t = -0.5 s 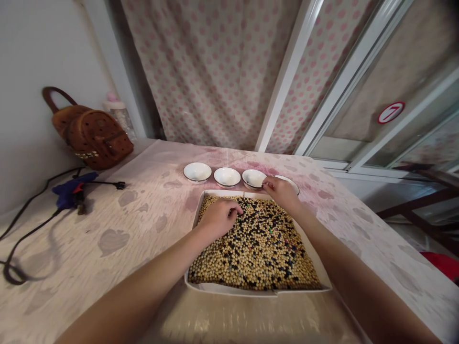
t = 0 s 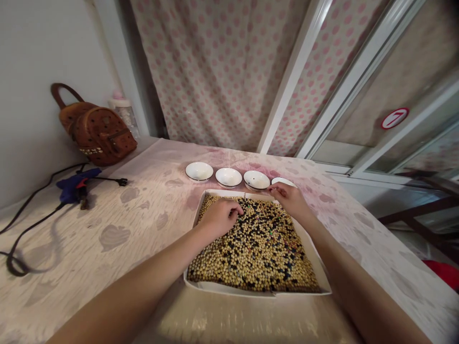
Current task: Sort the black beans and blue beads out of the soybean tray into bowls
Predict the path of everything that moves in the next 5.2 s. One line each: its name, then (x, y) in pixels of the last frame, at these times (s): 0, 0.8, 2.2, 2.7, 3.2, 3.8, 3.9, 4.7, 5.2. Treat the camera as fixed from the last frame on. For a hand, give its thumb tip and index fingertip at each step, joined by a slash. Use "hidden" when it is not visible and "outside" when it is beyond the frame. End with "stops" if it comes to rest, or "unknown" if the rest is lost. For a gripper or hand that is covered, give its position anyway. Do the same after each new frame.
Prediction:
black bean: hidden hidden (272, 211) (292, 193) hidden hidden hidden hidden hidden
black bean: hidden hidden hidden hidden hidden hidden (266, 216) (290, 193) (290, 193)
left hand: (235, 212)/(244, 215) (236, 211)/(245, 214) (237, 212)/(247, 214) (237, 212)/(247, 215) (236, 212)/(246, 215) (236, 212)/(246, 215) (236, 212)/(246, 214) (236, 212)/(246, 215) (248, 221)/(253, 219)
right hand: (272, 191)/(268, 191) (275, 219)/(270, 218) (275, 213)/(272, 214) (296, 195)/(294, 190) (288, 202)/(281, 201) (271, 219)/(268, 220) (271, 219)/(267, 219) (293, 196)/(292, 194) (293, 196)/(290, 192)

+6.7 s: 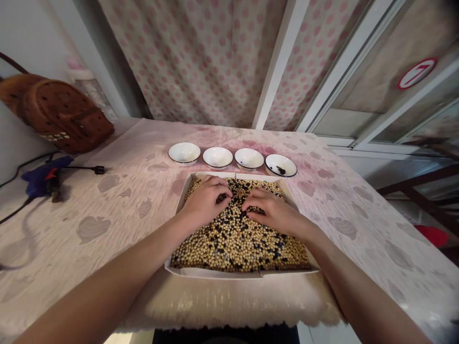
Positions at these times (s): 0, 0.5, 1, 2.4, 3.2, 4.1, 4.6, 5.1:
black bean: hidden (244, 211) (287, 172) hidden hidden hidden hidden hidden
black bean: hidden hidden hidden hidden (259, 197) (295, 170) (288, 168) hidden
right hand: (248, 212)/(243, 213) (249, 211)/(247, 215) (288, 173)/(288, 173) (268, 194)/(257, 198) (264, 199)/(260, 200) (300, 166)/(291, 174) (289, 171)/(286, 167) (262, 200)/(255, 198)

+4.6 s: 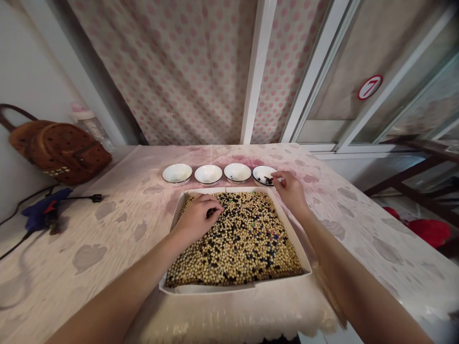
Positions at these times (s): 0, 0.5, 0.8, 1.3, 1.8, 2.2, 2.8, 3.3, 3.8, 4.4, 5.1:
black bean: hidden hidden (245, 207) (254, 190) (275, 178) hidden hidden hidden hidden hidden hidden
black bean: hidden hidden hidden hidden hidden hidden hidden (243, 209) (273, 179) hidden hidden
right hand: (273, 180)/(271, 177) (251, 210)/(245, 209) (250, 208)/(247, 210) (258, 192)/(254, 190) (279, 180)/(275, 176) (254, 201)/(246, 203) (246, 214)/(242, 216) (246, 208)/(244, 211) (275, 181)/(273, 180) (262, 197)/(257, 200) (257, 210)/(251, 210)

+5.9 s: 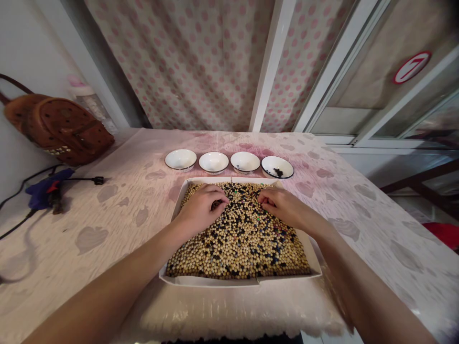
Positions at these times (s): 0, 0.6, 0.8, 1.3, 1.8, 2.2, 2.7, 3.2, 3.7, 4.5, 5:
black bean: hidden hidden hidden hidden hidden hidden (258, 206) (269, 183) (283, 171) hidden hidden
right hand: (265, 204)/(261, 207) (262, 206)/(258, 207) (262, 206)/(257, 208) (263, 195)/(260, 198) (267, 196)/(264, 198) (270, 203)/(259, 208) (263, 209)/(259, 210) (271, 184)/(271, 186) (290, 175)/(282, 170) (261, 209)/(252, 207) (266, 191)/(262, 186)

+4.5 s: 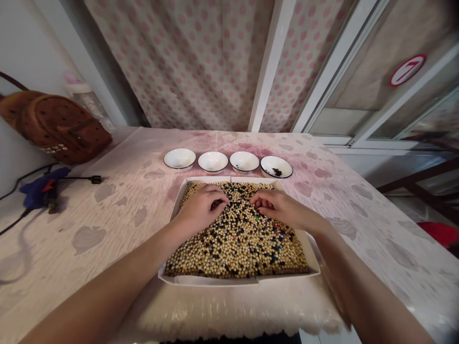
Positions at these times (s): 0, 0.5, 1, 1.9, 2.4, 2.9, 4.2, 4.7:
black bean: hidden (261, 185) (284, 171) hidden hidden hidden hidden hidden
black bean: hidden hidden hidden hidden hidden (252, 201) (264, 186) (281, 170)
right hand: (260, 208)/(251, 207) (265, 190)/(261, 186) (286, 174)/(284, 169) (266, 193)/(254, 193) (256, 203)/(252, 199) (256, 203)/(254, 204) (263, 186)/(262, 194) (285, 172)/(283, 170)

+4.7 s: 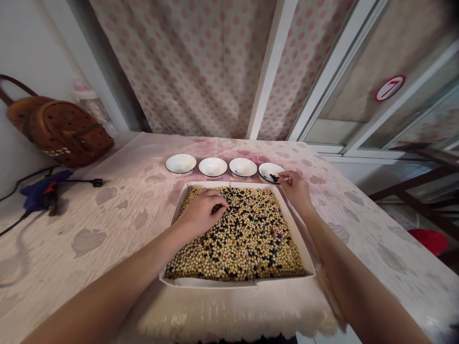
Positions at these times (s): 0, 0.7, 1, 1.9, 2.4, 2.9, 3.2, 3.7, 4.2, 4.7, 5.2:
black bean: hidden hidden hidden (255, 198) (276, 177) hidden hidden hidden hidden hidden hidden
black bean: hidden hidden hidden hidden hidden hidden hidden hidden hidden (243, 210) (271, 178)
right hand: (282, 178)/(280, 176) (255, 199)/(243, 202) (257, 203)/(250, 204) (258, 199)/(256, 203) (281, 179)/(278, 177) (273, 184)/(266, 183) (255, 204)/(244, 203) (248, 212)/(242, 209) (249, 211)/(246, 212) (247, 211)/(246, 214) (273, 182)/(272, 181)

